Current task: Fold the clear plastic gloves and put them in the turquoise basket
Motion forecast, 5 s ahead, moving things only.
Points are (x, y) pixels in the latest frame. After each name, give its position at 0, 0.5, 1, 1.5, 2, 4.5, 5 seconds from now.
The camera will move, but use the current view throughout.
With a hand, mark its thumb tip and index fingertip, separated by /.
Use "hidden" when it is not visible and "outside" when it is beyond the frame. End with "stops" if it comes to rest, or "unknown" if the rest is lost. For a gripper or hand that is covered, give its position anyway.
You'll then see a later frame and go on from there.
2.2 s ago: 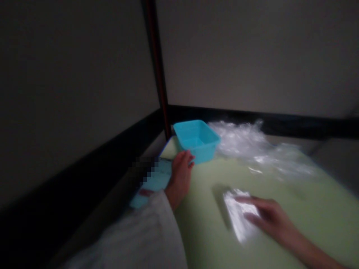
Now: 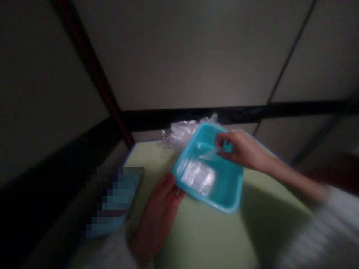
turquoise plastic basket: (209, 168) (211, 174) (213, 177) (213, 176) (213, 176) hidden (156, 146)
folded clear plastic glove: (210, 154) (204, 154) (206, 161) (209, 164) (208, 163) hidden (152, 141)
left hand: (173, 178)/(172, 177) (177, 188)/(172, 178) (175, 188)/(174, 177) (178, 182)/(181, 176) (177, 181)/(179, 177) unknown
right hand: (220, 152)/(218, 151) (212, 153)/(207, 156) (216, 162)/(210, 165) (228, 169)/(224, 176) (222, 162)/(221, 169) (206, 159)/(202, 146) (202, 153)/(196, 140)

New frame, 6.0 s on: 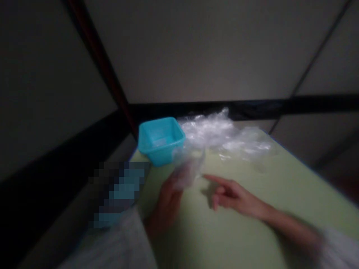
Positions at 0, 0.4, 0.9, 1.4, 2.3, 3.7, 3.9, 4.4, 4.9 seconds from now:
clear plastic glove: (189, 167) (223, 196) (218, 202) (220, 198) (219, 193) (222, 196) (222, 197) (226, 197) (222, 207)
left hand: (187, 183)/(194, 172) (201, 214)/(217, 192) (195, 183)/(202, 182) (198, 189)/(200, 184) (202, 202)/(196, 170) (209, 225)/(216, 197) (210, 227)/(216, 197) (208, 228)/(215, 199) (203, 208)/(202, 202)
right hand: (214, 197)/(202, 179) (239, 187)/(214, 165) (218, 189)/(210, 178) (219, 186)/(216, 173) (238, 182)/(227, 158) (232, 179)/(225, 158) (232, 182)/(224, 160) (252, 172)/(242, 155) (235, 171)/(226, 164)

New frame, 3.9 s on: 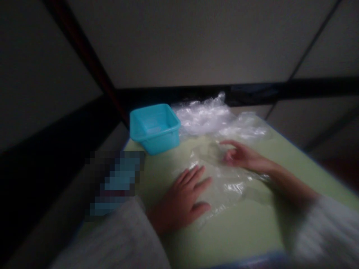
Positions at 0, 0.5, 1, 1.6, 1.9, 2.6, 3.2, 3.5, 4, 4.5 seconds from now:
clear plastic glove: (218, 179) (222, 179) (218, 188) (217, 187) (216, 186) (217, 195) (217, 196) (217, 194) (217, 192) (216, 186)
left hand: (206, 207)/(212, 180) (205, 208)/(211, 182) (200, 190)/(199, 186) (211, 200)/(213, 174) (208, 206)/(211, 177) (208, 195)/(208, 168) (204, 191)/(205, 166) (195, 192)/(198, 167) (195, 193)/(198, 167) (190, 187)/(192, 162)
right hand: (228, 165)/(220, 145) (247, 155)/(238, 140) (231, 155)/(222, 149) (215, 175)/(207, 155) (216, 176)/(208, 155) (213, 182)/(202, 159) unknown

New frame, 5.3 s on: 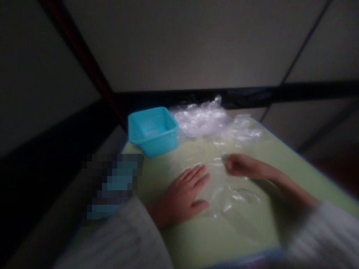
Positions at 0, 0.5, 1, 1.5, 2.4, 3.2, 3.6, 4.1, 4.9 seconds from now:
right hand: (228, 175)/(232, 174) (232, 171)/(229, 159) (242, 161)/(240, 155) (245, 170)/(240, 157) (224, 176)/(217, 157) (239, 189)/(233, 173) (250, 195)/(258, 186) (247, 180)/(252, 177) (247, 179)/(246, 174)

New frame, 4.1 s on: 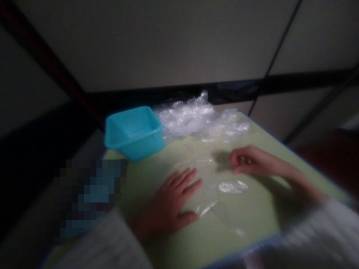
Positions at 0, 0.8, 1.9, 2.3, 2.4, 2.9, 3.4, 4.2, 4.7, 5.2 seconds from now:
clear plastic glove: (209, 187) (208, 188) (205, 191) (205, 192) (204, 192) (205, 192) (203, 193) (204, 189) (203, 191) (199, 188)
right hand: (235, 177)/(240, 173) (235, 176)/(235, 170) (221, 211)/(205, 163) (228, 230)/(205, 174) unknown

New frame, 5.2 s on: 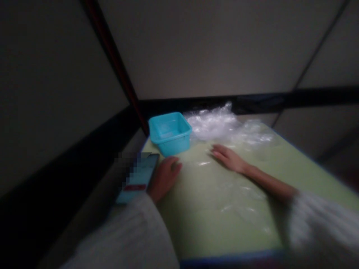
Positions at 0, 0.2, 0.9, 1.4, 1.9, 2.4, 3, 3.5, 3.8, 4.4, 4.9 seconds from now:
clear plastic glove: (218, 188) (216, 187) (215, 187) (217, 189) (217, 190) (216, 191) (217, 189) (216, 187) (218, 186) (220, 187) (220, 180)
left hand: (179, 164)/(179, 160) (179, 164)/(182, 161) (181, 165)/(186, 160) (188, 170)/(190, 166) (199, 179)/(199, 165) (204, 190)/(203, 168) (201, 191)/(201, 168) (199, 187)/(199, 166) (200, 187)/(201, 164) (210, 207)/(217, 182) (219, 223)/(228, 193)
right hand: (214, 155)/(208, 151) (213, 156)/(208, 153) (219, 151)/(218, 150) (230, 157)/(220, 145) (223, 167)/(213, 153) unknown

